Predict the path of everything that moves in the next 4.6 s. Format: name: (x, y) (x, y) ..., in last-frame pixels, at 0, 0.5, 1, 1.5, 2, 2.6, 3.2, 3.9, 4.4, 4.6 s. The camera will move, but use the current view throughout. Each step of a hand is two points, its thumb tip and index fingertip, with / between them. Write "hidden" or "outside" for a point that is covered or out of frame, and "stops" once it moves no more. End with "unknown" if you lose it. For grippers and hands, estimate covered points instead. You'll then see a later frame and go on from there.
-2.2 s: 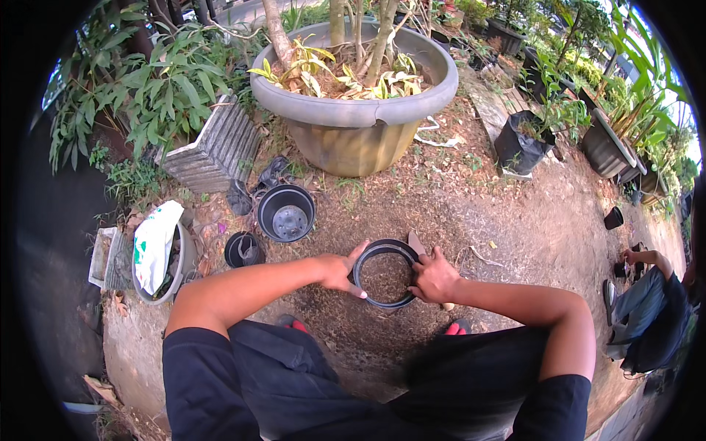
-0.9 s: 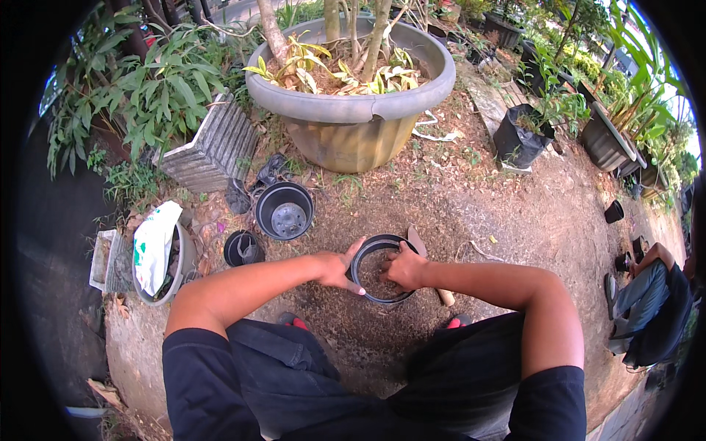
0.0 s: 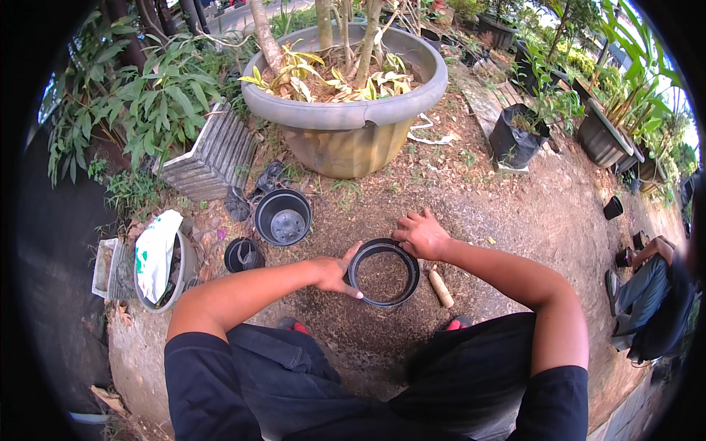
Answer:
right hand: (406, 248)/(400, 243) (402, 275)/(396, 273) (389, 278)/(387, 277) (402, 246)/(401, 242) (392, 278)/(385, 269) (390, 269)/(388, 264) (402, 258)/(402, 250) (403, 277)/(398, 274) (396, 284)/(375, 280) (398, 282)/(384, 280)

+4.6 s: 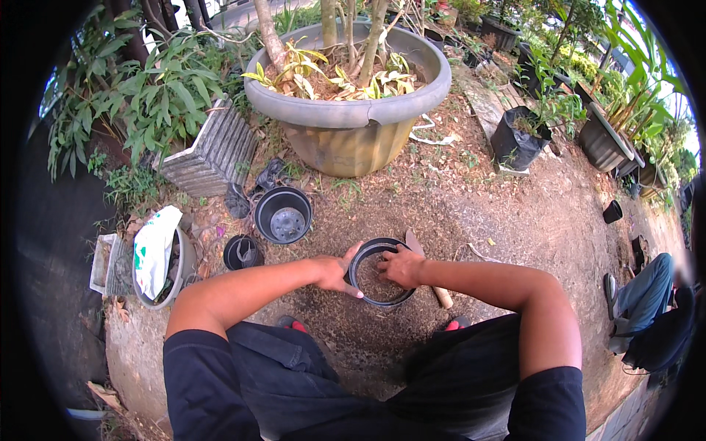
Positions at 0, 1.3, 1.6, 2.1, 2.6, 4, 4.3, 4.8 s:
right hand: (398, 282)/(384, 280) (396, 282)/(393, 279) (404, 276)/(403, 274) (406, 279)/(400, 274) (397, 263)/(393, 262) (403, 288)/(400, 287) (406, 290)/(396, 292) (406, 292)/(398, 295)

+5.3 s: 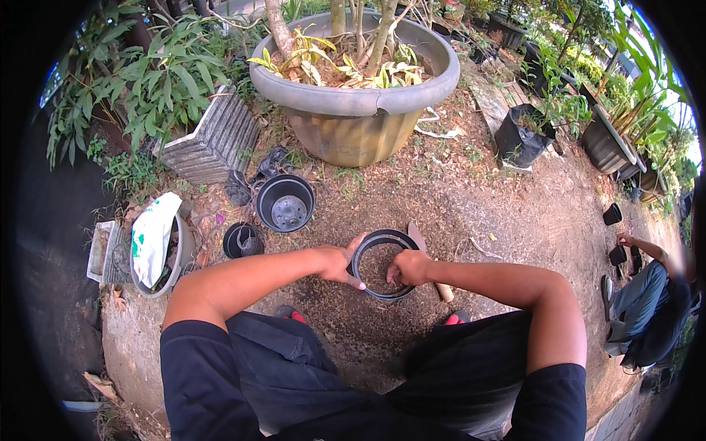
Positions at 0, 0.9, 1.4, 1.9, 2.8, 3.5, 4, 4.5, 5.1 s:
trowel with wooden handle: (427, 257) (427, 257) (427, 257) (427, 257) (427, 257) (427, 257) (427, 257) (427, 257) (440, 246)
right hand: (400, 282)/(393, 283) (405, 261)/(397, 259) (421, 239)/(419, 238) (423, 247)/(418, 240) (411, 259)/(414, 258) (406, 271)/(408, 271) (405, 264)/(403, 263) (444, 245)/(436, 237) (432, 280)/(437, 261)

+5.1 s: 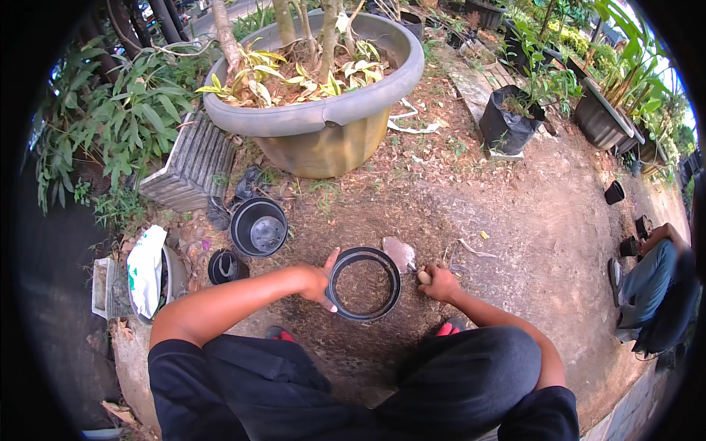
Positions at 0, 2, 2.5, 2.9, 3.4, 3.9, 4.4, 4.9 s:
trowel with wooden handle: (410, 266) (361, 322) (335, 322) (324, 317) (316, 293) (328, 327) stops
right hand: (422, 288)/(427, 266) (434, 287)/(437, 276) (420, 287)/(419, 271) (416, 287)/(413, 272) (429, 260)/(424, 243) (410, 269)/(407, 256) (387, 280)/(376, 275) (374, 271)/(364, 266)

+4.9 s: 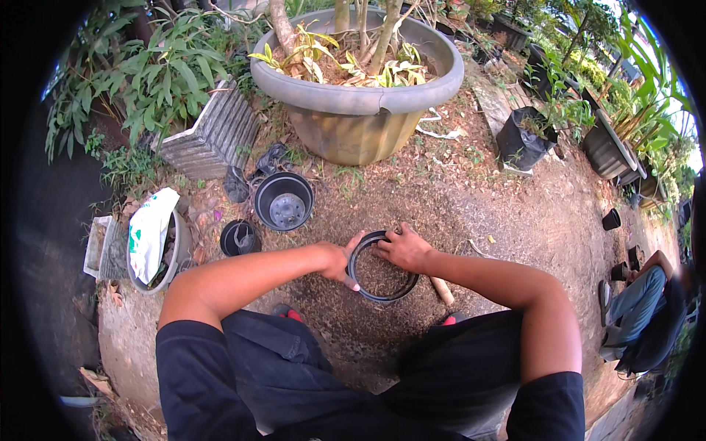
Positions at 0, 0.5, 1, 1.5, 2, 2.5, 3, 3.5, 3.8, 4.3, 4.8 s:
right hand: (391, 258)/(381, 253) (395, 251)/(394, 247) (379, 258)/(381, 256) (387, 247)/(384, 241) (391, 251)/(388, 248) (401, 254)/(401, 249) (399, 253)/(399, 251) (398, 260)/(396, 258) (399, 262)/(399, 260) (417, 232)/(413, 226) (449, 269)/(447, 260)

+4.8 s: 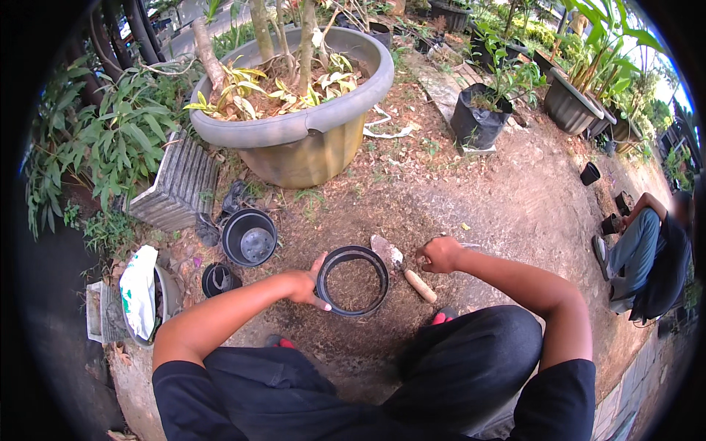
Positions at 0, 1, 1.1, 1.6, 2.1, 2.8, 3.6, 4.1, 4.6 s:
trowel with wooden handle: (400, 265) (379, 223) (378, 230) (388, 260) (398, 234) (365, 274) (371, 259) (373, 256) (375, 251)
left hand: (332, 311)/(330, 270) (330, 311)/(324, 253) (330, 312)/(325, 252) (329, 313)/(324, 253) (328, 313)/(334, 275) (335, 311)/(325, 252) stops
right hand: (423, 269)/(420, 260) (398, 251)/(403, 239) (394, 260)/(401, 249) (398, 283)/(408, 275) (420, 260)/(428, 254) (413, 274)/(423, 262) (415, 268)/(422, 250) (417, 264)/(425, 246) (420, 260)/(427, 241)

